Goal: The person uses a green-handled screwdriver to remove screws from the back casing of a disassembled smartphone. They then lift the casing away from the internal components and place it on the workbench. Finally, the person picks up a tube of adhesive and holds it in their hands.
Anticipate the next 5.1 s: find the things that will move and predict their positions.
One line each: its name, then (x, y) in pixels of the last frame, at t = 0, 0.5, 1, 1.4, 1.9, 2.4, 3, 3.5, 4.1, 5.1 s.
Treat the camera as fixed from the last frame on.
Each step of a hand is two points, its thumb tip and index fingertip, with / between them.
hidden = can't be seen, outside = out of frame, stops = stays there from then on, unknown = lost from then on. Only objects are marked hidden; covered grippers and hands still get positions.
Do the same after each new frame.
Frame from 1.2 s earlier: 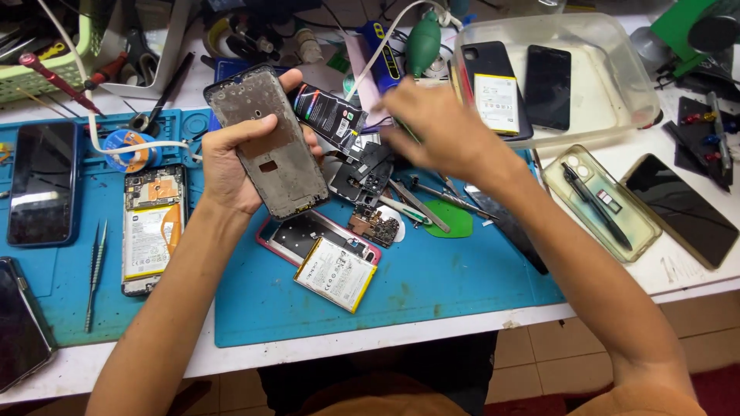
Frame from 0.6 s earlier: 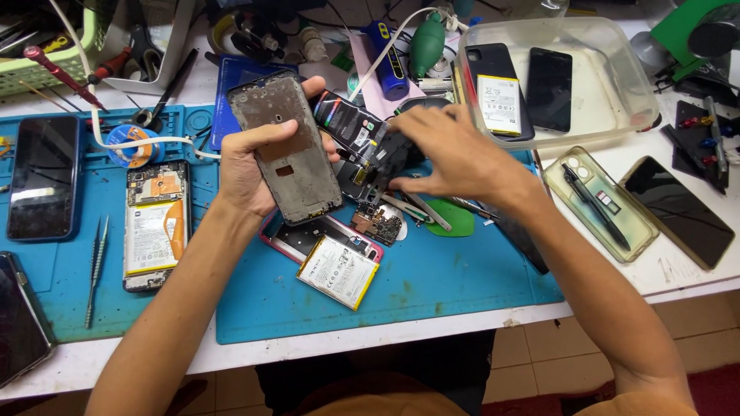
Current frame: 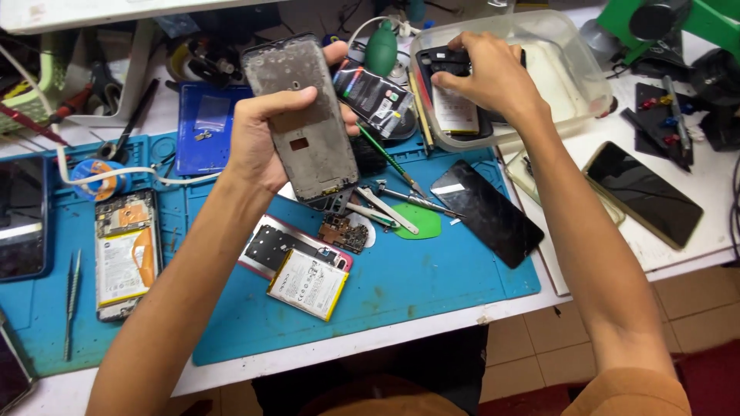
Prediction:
grey metal phone frame: (301, 120) (207, 167) (233, 202) (244, 210) (251, 208) (272, 244) (285, 196) (286, 201) (272, 198) (272, 198)
black adhesive tube: (375, 101) (375, 101) (317, 173) (355, 158) (366, 150) (378, 144) (382, 140) (367, 159) (350, 171) (335, 188)
small white tube cap: hidden hidden hidden hidden (326, 188) (338, 172) (338, 171) (321, 188) hidden hidden
left hand: (313, 96)/(344, 50) (208, 145)/(237, 98) (247, 190)/(293, 148) (262, 197)/(307, 160) (256, 166)/(261, 148) (288, 203)/(296, 187) (270, 167)/(251, 137) (279, 182)/(266, 155) (311, 200)/(313, 195) (278, 173)/(281, 225)
right hand: (435, 76)/(452, 50) (382, 85)/(378, 71) (325, 182)/(330, 189) (402, 118)/(394, 136) (408, 105)/(392, 124) (414, 103)/(378, 114) (420, 100)/(382, 110) (406, 114)/(370, 134) (387, 127)/(363, 171) (383, 174)/(363, 198)

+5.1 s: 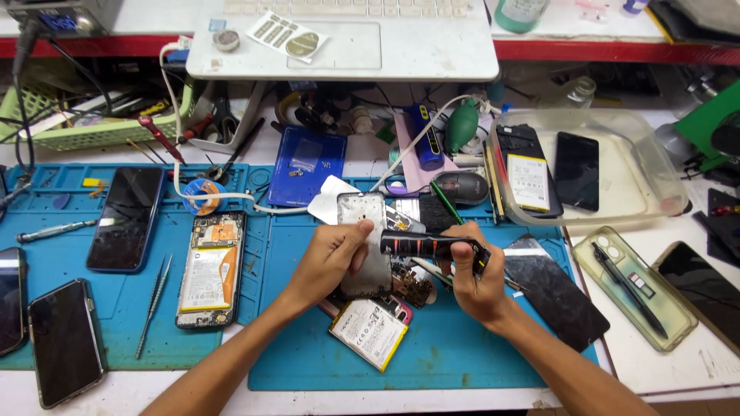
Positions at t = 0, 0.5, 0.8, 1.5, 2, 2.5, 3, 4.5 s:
grey metal phone frame: (365, 245) (365, 245) (365, 245) (365, 245) (363, 245) (361, 242) (359, 260) (359, 260)
black adhesive tube: (425, 246) (423, 244) (434, 234) (446, 213) (447, 212) (445, 215) (423, 225) (389, 248)
small white tube cap: hidden hidden (334, 199) (300, 194) (294, 200) (294, 200) (294, 200) hidden
left hand: (370, 221)/(361, 268) (374, 220)/(370, 261) (337, 189)/(328, 241) (304, 196)/(304, 193) (344, 221)/(333, 198) (352, 231)/(343, 191) (366, 226)/(374, 211) (350, 204)/(346, 214)
right hand: (467, 240)/(438, 256) (445, 243)/(418, 221) (465, 230)/(430, 213) (481, 202)/(442, 193) (480, 197)/(439, 193) (479, 196)/(436, 197) (453, 218)/(416, 205) (404, 277)/(377, 264)

